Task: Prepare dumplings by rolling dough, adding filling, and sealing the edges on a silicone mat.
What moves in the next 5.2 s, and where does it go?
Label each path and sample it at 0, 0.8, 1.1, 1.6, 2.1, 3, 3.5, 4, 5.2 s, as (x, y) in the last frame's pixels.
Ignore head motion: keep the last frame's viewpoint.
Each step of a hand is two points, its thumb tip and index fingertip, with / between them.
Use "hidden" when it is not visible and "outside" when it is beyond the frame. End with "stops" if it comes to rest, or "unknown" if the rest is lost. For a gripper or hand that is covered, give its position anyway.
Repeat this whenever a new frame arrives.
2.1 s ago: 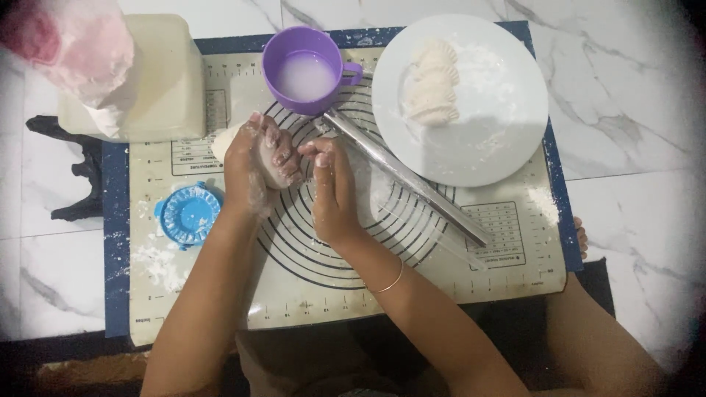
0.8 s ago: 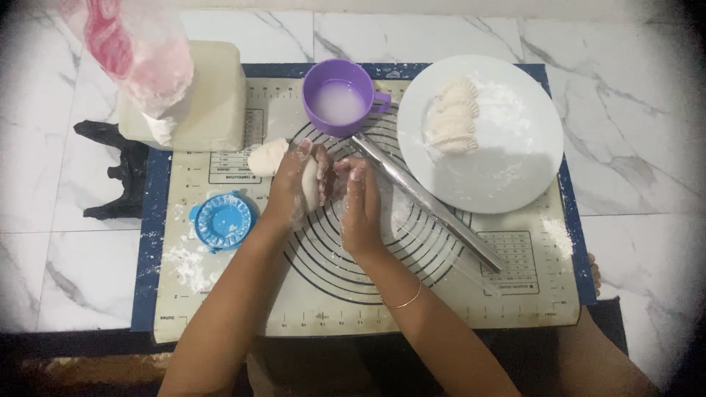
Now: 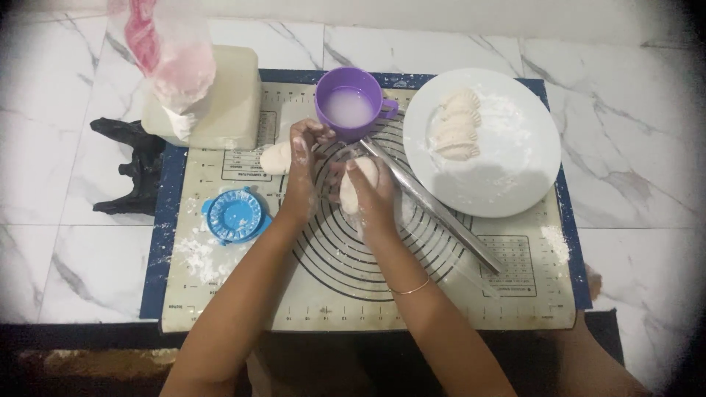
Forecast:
kneadable white dough piece: (355, 185) hidden hidden hidden hidden hidden hidden hidden (336, 180)
left hand: (292, 138)/(324, 126) (353, 178)/(361, 169) (359, 177)/(363, 166) (359, 172)/(359, 161) (357, 177)/(359, 166) (359, 164)/(355, 168) (356, 181)/(346, 176) (336, 168)/(343, 160) (329, 146)/(337, 169)
right hand: (346, 158)/(353, 160) (353, 170)/(341, 176) (352, 172)/(342, 183) (345, 165)/(339, 154) (349, 169)/(339, 161) (360, 168)/(341, 168) (352, 174)/(343, 187) (353, 184)/(336, 159) (363, 151)/(344, 148)

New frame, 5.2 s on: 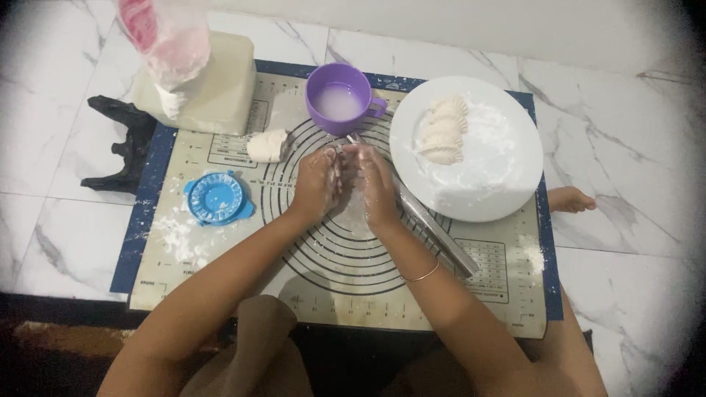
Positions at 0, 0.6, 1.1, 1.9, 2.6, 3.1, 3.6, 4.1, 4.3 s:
kneadable white dough piece: (334, 179) (344, 183) (353, 186) (347, 180) (350, 186) (316, 164) (303, 180) (316, 186) (314, 185)
left hand: (330, 145)/(336, 168) (343, 170)/(351, 151) (313, 166)/(318, 140) (301, 163)/(317, 148) (326, 165)/(328, 154) (307, 150)/(319, 143) (273, 139)/(317, 168) (306, 142)/(324, 176) (304, 149)/(325, 182)
right hand: (363, 151)/(345, 147) (344, 168)/(327, 154) (333, 160)/(337, 187) (337, 170)/(337, 189) (355, 169)/(343, 176) (334, 208)/(326, 151) (406, 160)/(365, 147) (381, 160)/(346, 160) (360, 170)/(329, 173)

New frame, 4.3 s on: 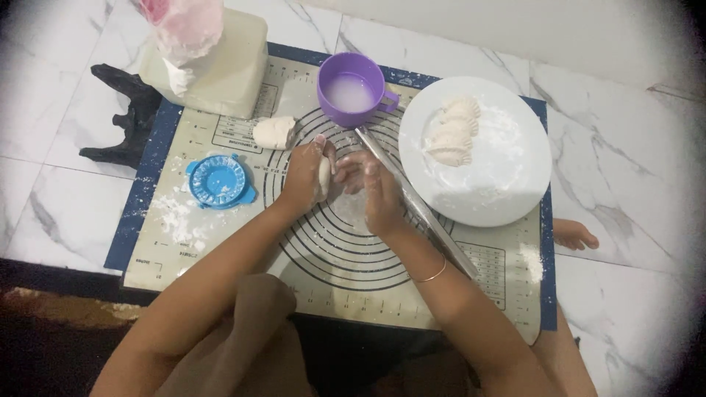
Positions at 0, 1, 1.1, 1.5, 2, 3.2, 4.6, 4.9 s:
kneadable white dough piece: (324, 174) (336, 181) (335, 181) (333, 174) (367, 177) (378, 179) (322, 170) (330, 174)
left hand: (317, 137)/(335, 172) (343, 154)/(346, 174) (334, 145)/(345, 173) (336, 166)/(341, 155) (293, 144)/(316, 133) (318, 141)/(332, 148) (327, 141)/(334, 164) (334, 146)/(339, 170)
right hand: (376, 162)/(341, 163) (382, 158)/(351, 158) (379, 159)/(351, 160) (325, 181)/(326, 146) (363, 153)/(357, 149) (381, 149)/(374, 173) (373, 154)/(362, 133) (374, 153)/(362, 138)

